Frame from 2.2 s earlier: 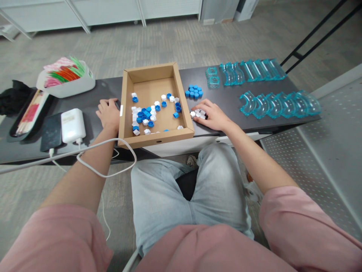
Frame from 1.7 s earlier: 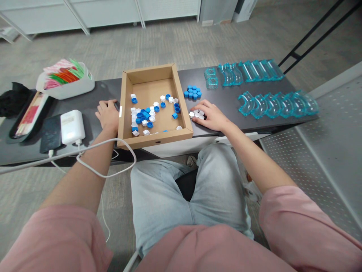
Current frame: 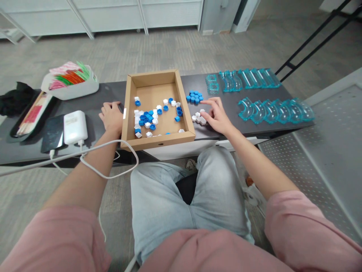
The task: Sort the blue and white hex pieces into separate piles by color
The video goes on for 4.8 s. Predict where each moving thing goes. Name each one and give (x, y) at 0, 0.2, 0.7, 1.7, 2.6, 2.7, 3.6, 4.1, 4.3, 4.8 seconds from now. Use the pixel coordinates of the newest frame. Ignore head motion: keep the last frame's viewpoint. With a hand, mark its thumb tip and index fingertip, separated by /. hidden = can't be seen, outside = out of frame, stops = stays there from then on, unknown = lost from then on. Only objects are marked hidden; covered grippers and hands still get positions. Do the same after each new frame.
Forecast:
white hex piece: (155, 116) (155, 116) (155, 115) (207, 114) stops
white hex piece: (155, 121) (155, 121) (155, 121) (155, 121) (155, 121) (155, 121) (219, 110) (209, 119) stops
right hand: (199, 114)/(198, 104) (176, 119)/(176, 119) (158, 123)/(155, 123) (209, 114)/(209, 114) (199, 101)/(199, 101) (163, 113)/(162, 111) (214, 110)/(217, 110) (207, 121)/(210, 119) (208, 120)/(210, 119) (211, 120)/(209, 117)

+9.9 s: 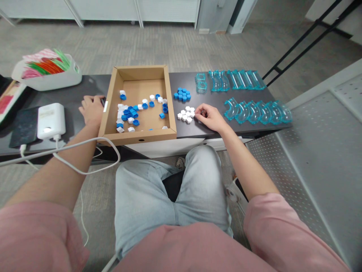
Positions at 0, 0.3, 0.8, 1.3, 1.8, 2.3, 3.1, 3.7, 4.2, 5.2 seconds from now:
right hand: (195, 116)/(196, 115) (195, 116)/(196, 115) (196, 116)/(196, 115) (196, 116)/(196, 115) (194, 117)/(192, 113) (192, 119)/(192, 112) (193, 119)/(193, 114) (194, 119)/(191, 110) (176, 114)/(174, 111) (196, 87)/(195, 84)

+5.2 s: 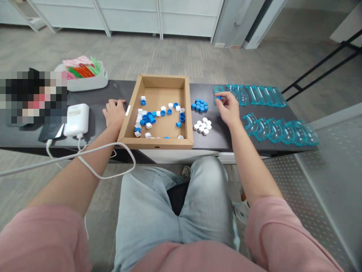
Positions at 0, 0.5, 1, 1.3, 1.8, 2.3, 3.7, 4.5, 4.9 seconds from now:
blue hex piece: (218, 98) (210, 106) stops
blue hex piece: (153, 121) (153, 121) (153, 121) (153, 121) (153, 121) (155, 120) (214, 108) (210, 107) (210, 107)
right hand: (214, 99)/(214, 95) (208, 105)/(210, 104) (211, 106)/(212, 103) (212, 106)/(214, 100) (159, 123)/(154, 120) (156, 126)/(153, 123) (210, 111)/(215, 107) (213, 107)/(217, 106) (171, 118)/(170, 116)

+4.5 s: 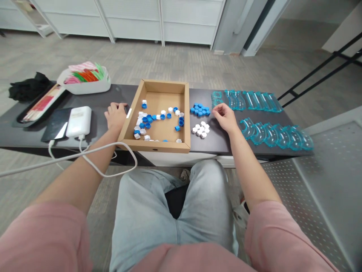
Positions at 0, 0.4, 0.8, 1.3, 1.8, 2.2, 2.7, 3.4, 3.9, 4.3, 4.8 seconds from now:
blue hex piece: (148, 125) (148, 125) (154, 127) (204, 104) (212, 115) (210, 113) (207, 115) (211, 116) (211, 114) (209, 115) (207, 114)
right hand: (211, 111)/(215, 111) (170, 122)/(169, 120) (156, 131)/(156, 132) (201, 105)/(200, 102) (208, 117)/(212, 116) (208, 115)/(210, 114) (207, 117)/(209, 114) (207, 120)/(208, 115) (207, 116)/(207, 113) stops

